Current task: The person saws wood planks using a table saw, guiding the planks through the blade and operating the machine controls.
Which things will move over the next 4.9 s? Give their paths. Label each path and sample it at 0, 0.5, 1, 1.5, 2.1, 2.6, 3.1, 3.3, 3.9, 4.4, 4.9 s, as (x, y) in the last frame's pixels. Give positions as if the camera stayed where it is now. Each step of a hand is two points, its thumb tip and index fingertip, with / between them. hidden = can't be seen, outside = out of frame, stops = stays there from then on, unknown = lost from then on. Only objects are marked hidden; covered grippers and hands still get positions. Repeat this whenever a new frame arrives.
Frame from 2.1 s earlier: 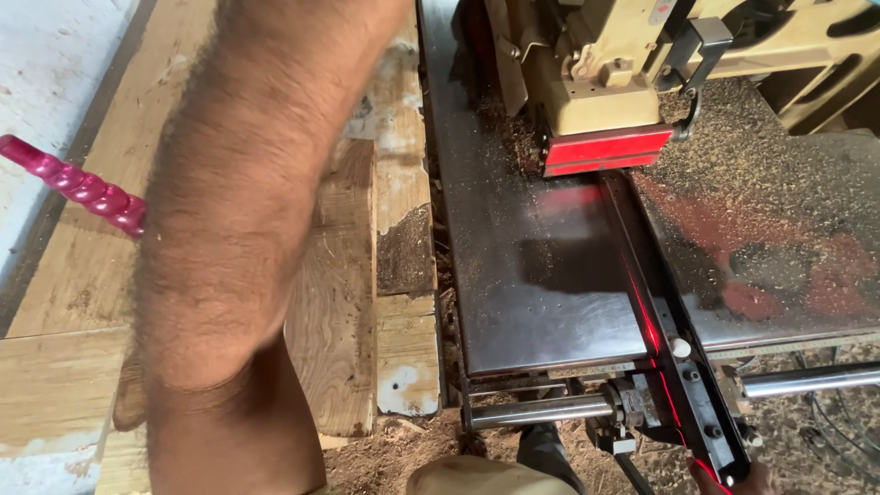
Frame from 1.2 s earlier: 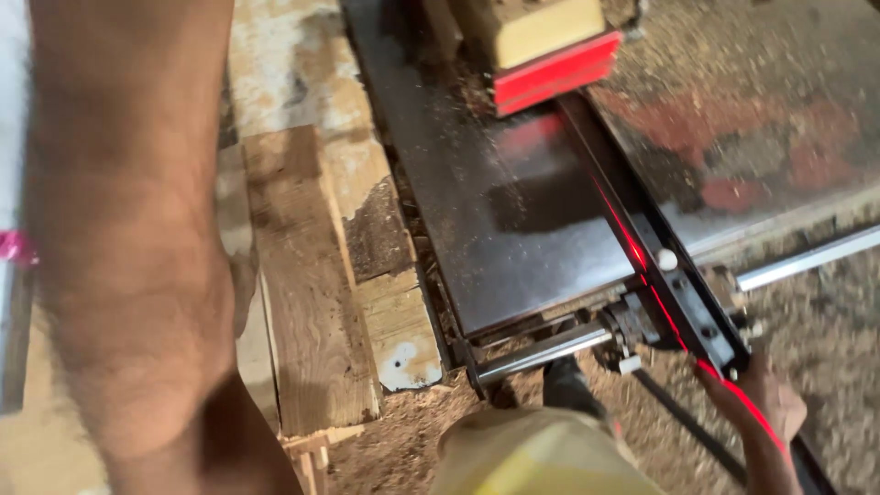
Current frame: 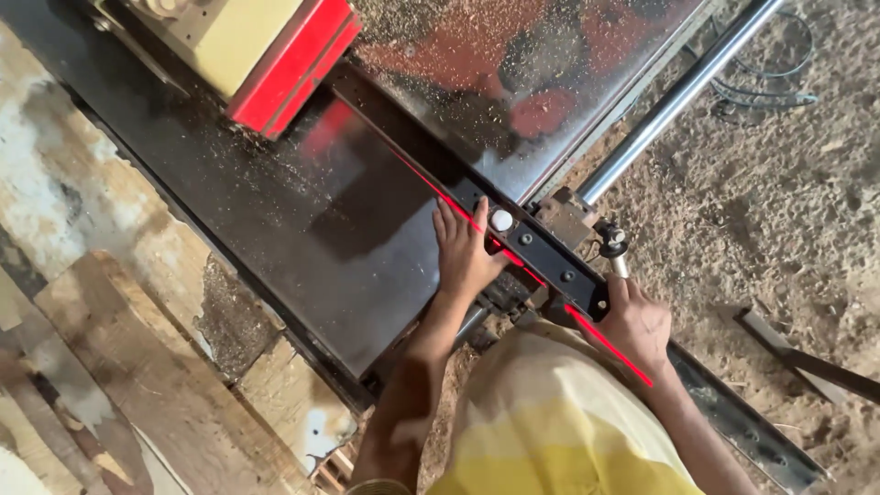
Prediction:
black metal rip fence with white knob: (533, 247) (543, 223) (538, 218) (539, 221) (538, 216) (539, 220) (539, 220) (540, 217) (542, 214) stops
left hand: (514, 253)/(479, 197) (528, 245)/(495, 191) (523, 243)/(492, 194) (517, 244)/(493, 193) (522, 235)/(490, 188) (521, 235)/(489, 189) (513, 236)/(489, 189) (520, 231)/(487, 186) stops
right hand: (574, 308)/(611, 269) (586, 304)/(620, 260) (583, 315)/(605, 269) (691, 242)/(674, 253) (704, 231)/(693, 255) (678, 240)/(674, 257) (687, 237)/(683, 265) (658, 245)/(658, 271) (664, 252)/(663, 277) (676, 230)/(687, 262) (652, 240)/(655, 255)

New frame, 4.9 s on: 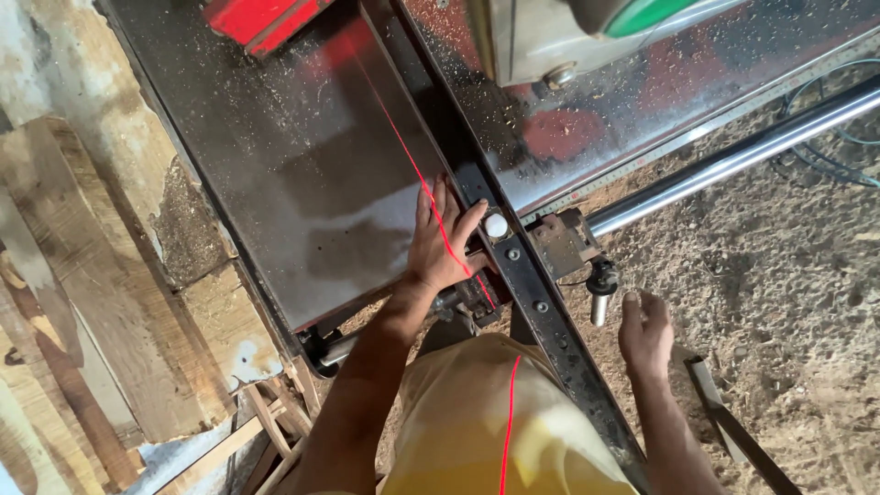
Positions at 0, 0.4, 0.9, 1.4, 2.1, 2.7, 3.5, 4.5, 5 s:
chrome locking lever: (600, 307) (637, 293) (649, 236) (648, 238) (655, 239) (655, 239) (655, 239) (649, 236) (656, 234)
right hand: (634, 295)/(631, 309) (655, 287)/(650, 278) (682, 206)/(676, 198) (677, 197)/(675, 200) (639, 261)/(626, 290) (615, 282)/(605, 318) (579, 329)/(579, 357) (669, 212)/(670, 212) (590, 323)/(590, 345)

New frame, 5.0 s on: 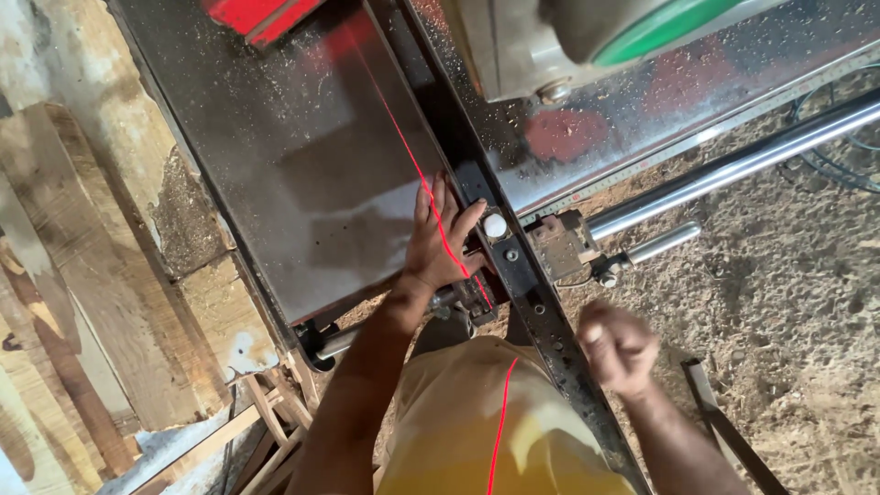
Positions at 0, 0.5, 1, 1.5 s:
chrome locking lever: (663, 242) (663, 242) (647, 243) (625, 269)
left hand: (495, 252)/(482, 201) (487, 257)/(481, 200) (492, 255)/(480, 199) (504, 269)/(483, 200)
right hand: (594, 330)/(592, 352) (661, 260)/(655, 275) (671, 206)/(675, 211) (636, 228)/(646, 219)

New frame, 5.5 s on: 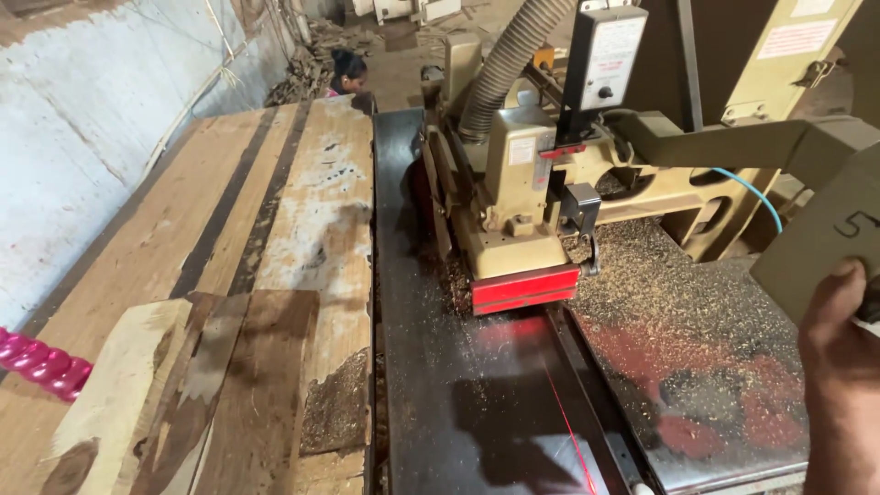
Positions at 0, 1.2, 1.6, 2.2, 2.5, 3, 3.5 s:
right hand: (832, 267)/(845, 258) (849, 240)/outside (808, 259)/outside outside outside outside outside

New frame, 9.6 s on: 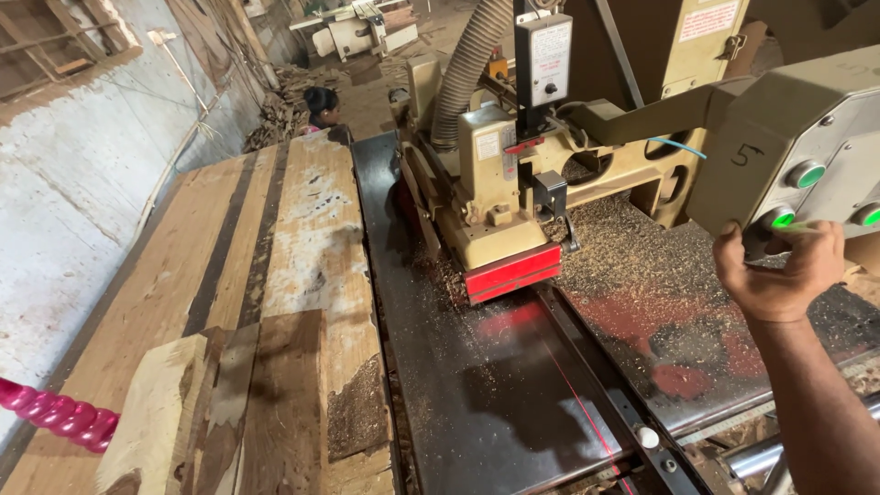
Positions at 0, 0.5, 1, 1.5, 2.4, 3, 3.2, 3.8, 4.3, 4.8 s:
wide brown wood plank: (285, 417) (285, 417) (254, 440) (253, 423) (537, 483) (580, 410) (588, 396) (597, 399) (589, 372) (559, 331)
right hand: (737, 235)/(778, 242) (749, 240)/(789, 243) (509, 488)/(507, 482) outside outside outside outside outside outside (611, 459)/(608, 441)

